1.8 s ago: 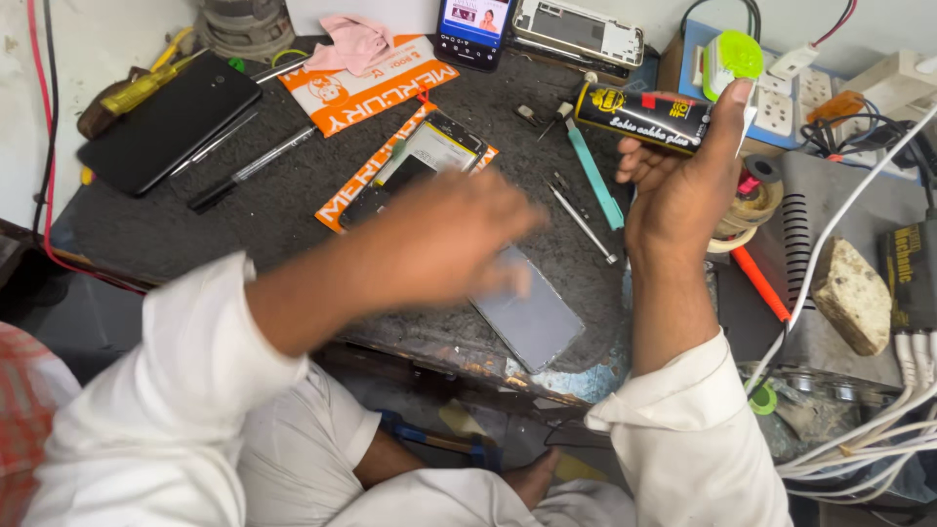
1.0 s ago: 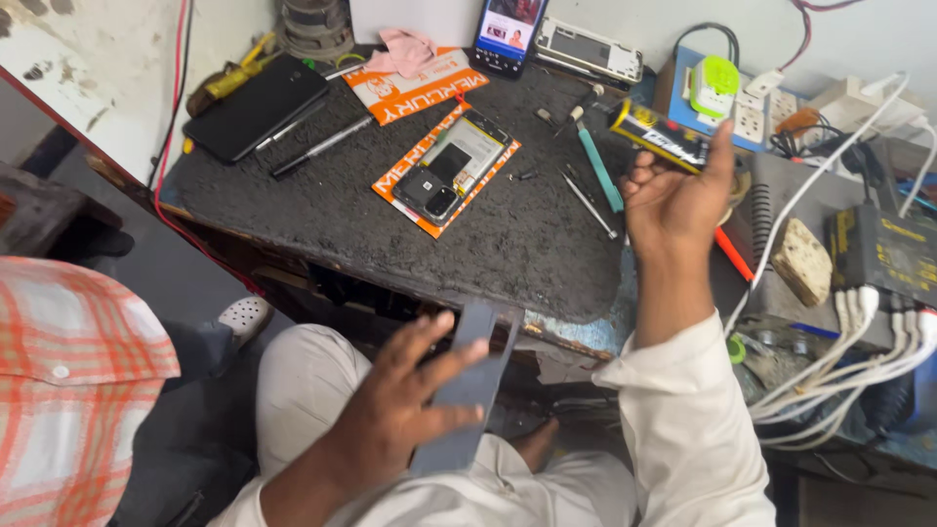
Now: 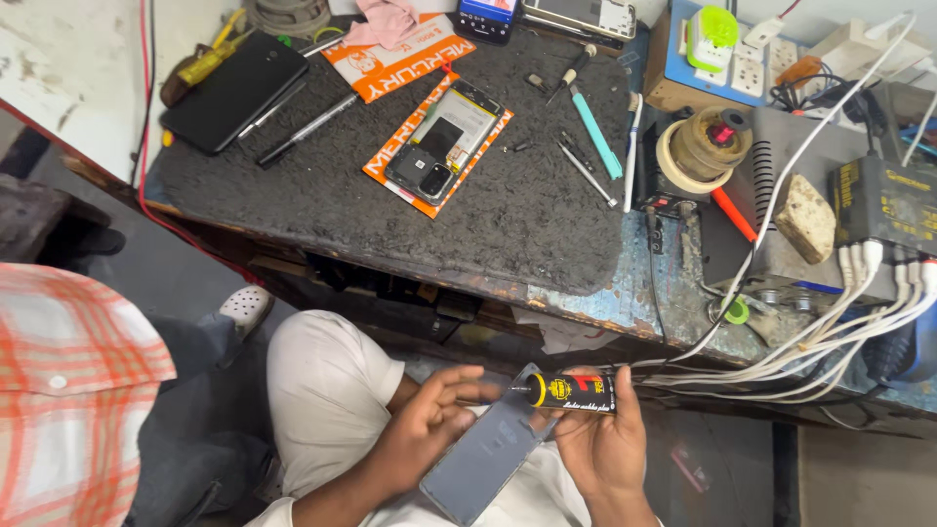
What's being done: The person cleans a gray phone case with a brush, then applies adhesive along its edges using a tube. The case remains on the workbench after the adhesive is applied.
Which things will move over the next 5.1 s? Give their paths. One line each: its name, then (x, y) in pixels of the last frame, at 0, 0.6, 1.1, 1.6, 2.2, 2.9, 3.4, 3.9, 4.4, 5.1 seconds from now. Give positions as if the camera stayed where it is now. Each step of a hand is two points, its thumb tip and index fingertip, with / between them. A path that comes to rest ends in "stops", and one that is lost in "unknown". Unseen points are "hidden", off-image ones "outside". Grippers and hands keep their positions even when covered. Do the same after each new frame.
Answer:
gray phone back case: (490, 446) (506, 438) (501, 421) (505, 432) (497, 426) (498, 422) (496, 419) (495, 415) (499, 416) (502, 418)
black and yellow adhesive tube: (575, 389) (611, 392) (629, 425) (575, 448) (560, 481) (533, 481) (527, 486) (533, 477) (540, 467) (558, 455)
left hand: (474, 418)/(484, 374) (477, 398)/(541, 421) (459, 373)/(535, 394) (465, 386)/(534, 406) (449, 374)/(526, 397) (451, 373)/(531, 393) (452, 375)/(532, 395) (449, 375)/(527, 387) (452, 377)/(527, 389) (454, 382)/(534, 397)
right hand: (628, 373)/(575, 379) (668, 384)/(613, 374) (705, 428)/(630, 400) (640, 444)/(570, 420) (597, 498)/(569, 456) (550, 496)/(536, 457) (546, 502)/(536, 467) (545, 498)/(538, 464) (553, 485)/(546, 456) (567, 475)/(564, 445)

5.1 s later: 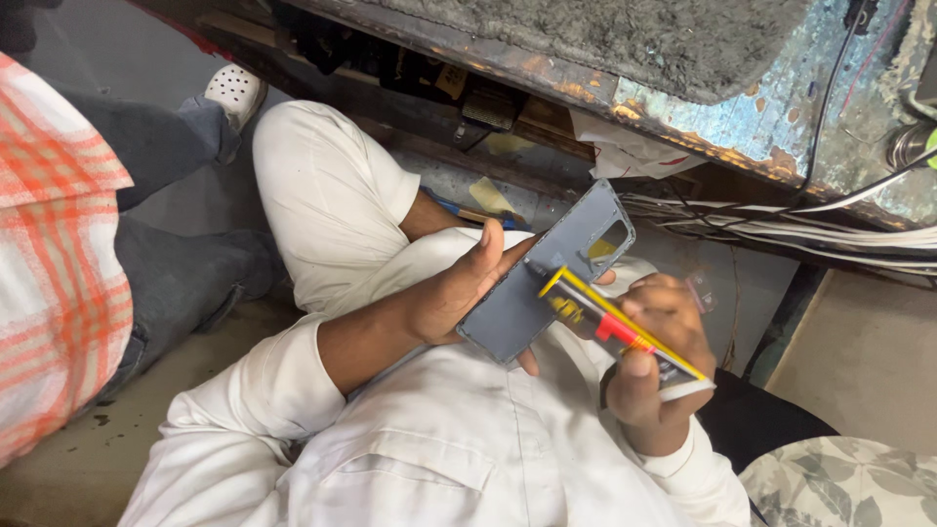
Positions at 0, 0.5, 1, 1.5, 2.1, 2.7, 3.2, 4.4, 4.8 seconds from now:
gray phone back case: (546, 272) (548, 277) (553, 274) (557, 285) (561, 283) (560, 290) (575, 264) (580, 271) (588, 273)
black and yellow adhesive tube: (618, 329) (630, 323) (626, 327) (645, 325) (675, 306) (680, 312) (735, 285) (654, 309) (648, 321)
left hand: (484, 220)/(592, 245) (486, 228)/(593, 256) (489, 226)/(593, 252) (498, 232)/(598, 258) (498, 236)/(601, 259) (506, 238)/(601, 263) (539, 250)/(601, 224) (549, 283)/(587, 224) (562, 298)/(607, 221)
right hand: (630, 359)/(628, 315) (649, 356)/(646, 310) (648, 342)/(644, 305) (671, 332)/(665, 292) (698, 322)/(693, 282) (699, 329)/(695, 282) (779, 331)/(749, 284) (662, 352)/(679, 294) (657, 361)/(674, 300)

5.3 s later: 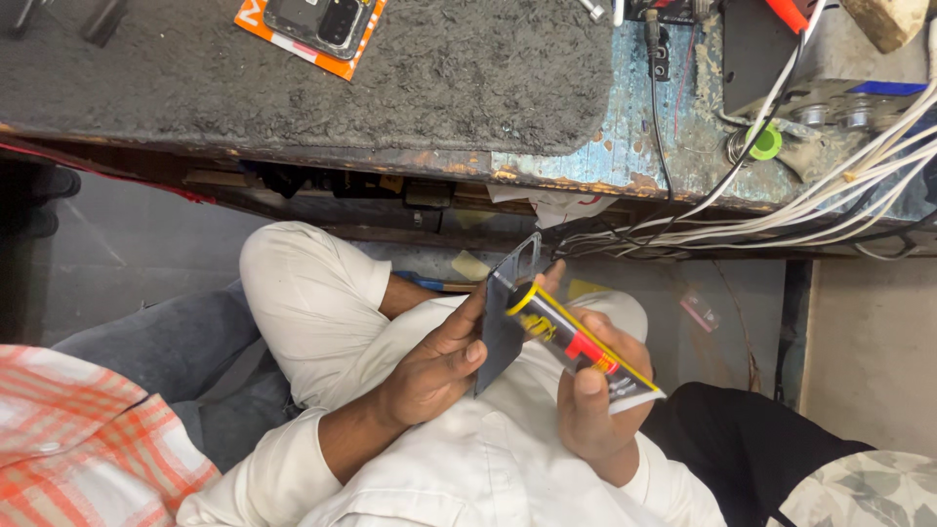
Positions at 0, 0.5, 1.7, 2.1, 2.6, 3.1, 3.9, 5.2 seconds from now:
gray phone back case: (505, 313) (510, 313) (504, 313) (503, 312) (503, 310) (504, 311) (477, 350) (461, 327)
black and yellow adhesive tube: (580, 344) (590, 332) (596, 316) (586, 326) (595, 310) (594, 308) (595, 290) (639, 304)
left hand: (482, 346)/(517, 269) (487, 348)/(517, 270) (479, 349)/(512, 276) (482, 351)/(509, 277) (482, 350)/(510, 271) (480, 350)/(508, 274) (490, 417)/(473, 276) (321, 281)/(487, 251)
right hand: (592, 382)/(597, 325) (605, 373)/(607, 316) (612, 353)/(606, 302) (609, 353)/(608, 302) (616, 336)/(612, 290) (614, 341)/(611, 294) (628, 321)/(584, 279) (661, 356)/(645, 280)

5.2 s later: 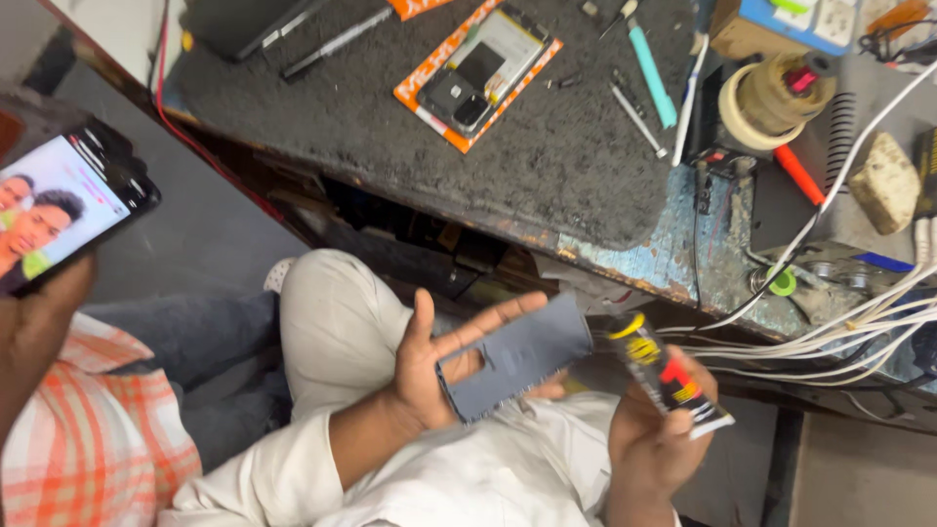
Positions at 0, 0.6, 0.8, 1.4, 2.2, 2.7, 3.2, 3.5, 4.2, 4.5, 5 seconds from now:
gray phone back case: (514, 357) (496, 342) (497, 342) (496, 341) (496, 334) (499, 332) (503, 333) (506, 334) stops
black and yellow adhesive tube: (665, 375) (520, 413) (509, 411) (515, 411) (528, 404) (532, 401) (543, 391) (551, 388) (575, 369) (568, 374) (599, 355)
left hand: (412, 286)/(546, 301) (416, 278)/(527, 289) (418, 281)/(527, 292) (422, 291)/(521, 292) (426, 301)/(511, 277) (428, 303)/(515, 278) (435, 304)/(521, 281) (441, 307)/(523, 284) (446, 309)/(527, 287) stops
right hand: (681, 420)/(669, 357) (524, 432)/(524, 386) (518, 430)/(516, 386) (517, 432)/(516, 390) (528, 420)/(530, 379) (538, 413)/(541, 375) (548, 405)/(552, 369) (557, 399)/(562, 364) (572, 390)/(577, 355) (567, 394)/(572, 360) (593, 376)/(602, 342)

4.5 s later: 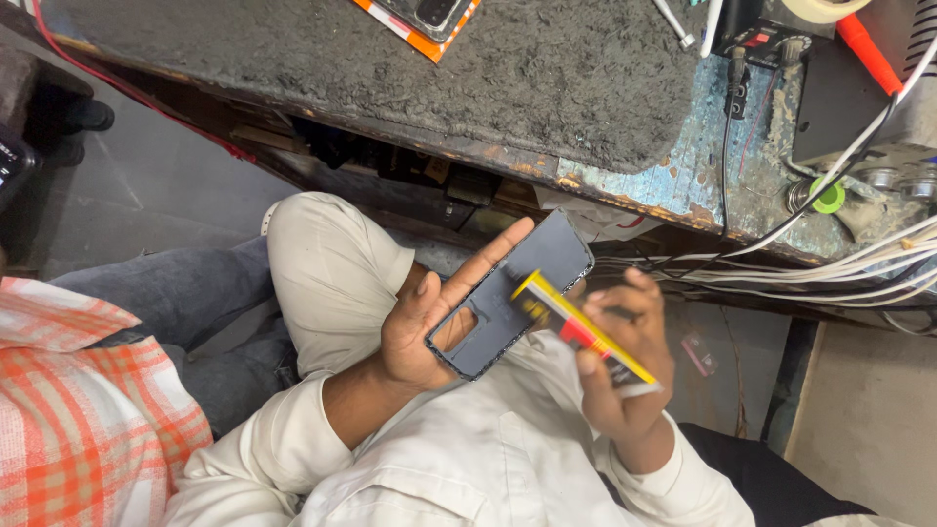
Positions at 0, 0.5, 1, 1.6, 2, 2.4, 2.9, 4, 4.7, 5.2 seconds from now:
gray phone back case: (509, 294) (509, 296) (515, 296) (522, 305) (522, 304) (520, 305) (549, 331) stops
black and yellow adhesive tube: (580, 331) (616, 307) (628, 304) (632, 312) (641, 304) (633, 313) (666, 247) (618, 363) (595, 362) (596, 364)
left hand: (423, 272)/(529, 230) (424, 280)/(532, 229) (443, 298)/(536, 233) (488, 326)/(541, 237) (486, 329)/(538, 241) (485, 329)/(539, 241) (534, 363)/(566, 273) (515, 314)/(566, 276) (518, 323)/(568, 280) (522, 327)/(570, 282)
right hand: (578, 353)/(584, 314) (609, 331)/(620, 291) (621, 329)/(634, 291) (629, 328)/(642, 291) (637, 323)/(652, 285) (639, 324)/(647, 287) (701, 277)/(661, 229) (623, 400)/(631, 340) (599, 389)/(609, 333) (599, 389)/(607, 334)

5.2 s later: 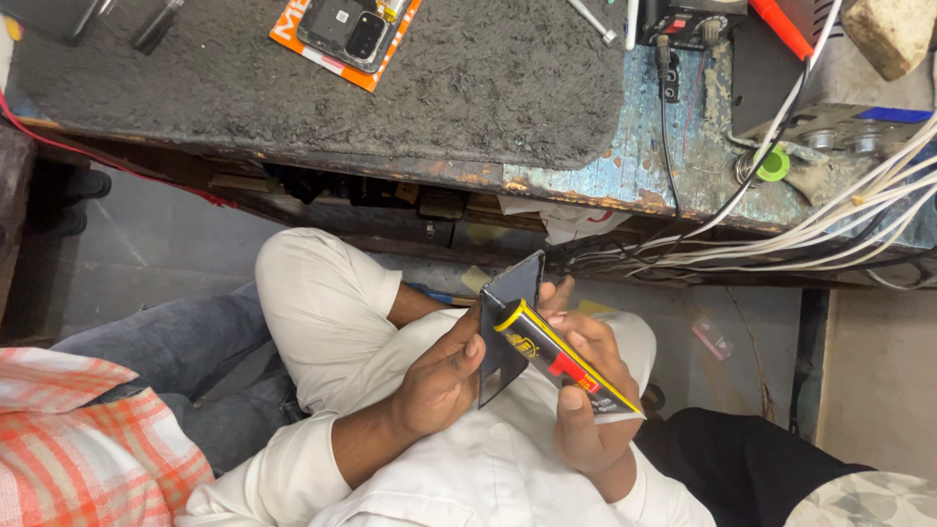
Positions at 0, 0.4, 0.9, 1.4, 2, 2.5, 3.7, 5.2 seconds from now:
gray phone back case: (508, 329) (508, 325) (508, 319) (509, 320) (511, 319) (513, 319) (510, 319) (511, 12)
black and yellow adhesive tube: (564, 362) (583, 346) (570, 362) (582, 355) (589, 341) (604, 328) (597, 340) (673, 324)
left hand: (479, 334)/(534, 283) (481, 338)/(523, 281) (484, 337)/(518, 270) (489, 340)/(523, 272) (488, 339)/(521, 272) (489, 345)/(512, 278) (484, 340)/(513, 278) outside
right hand: (569, 387)/(572, 330) (588, 381)/(593, 326) (579, 392)/(581, 335) (586, 388)/(591, 335) (597, 373)/(598, 323) (608, 362)/(611, 312) (606, 377)/(605, 321) (724, 366)/(695, 300)

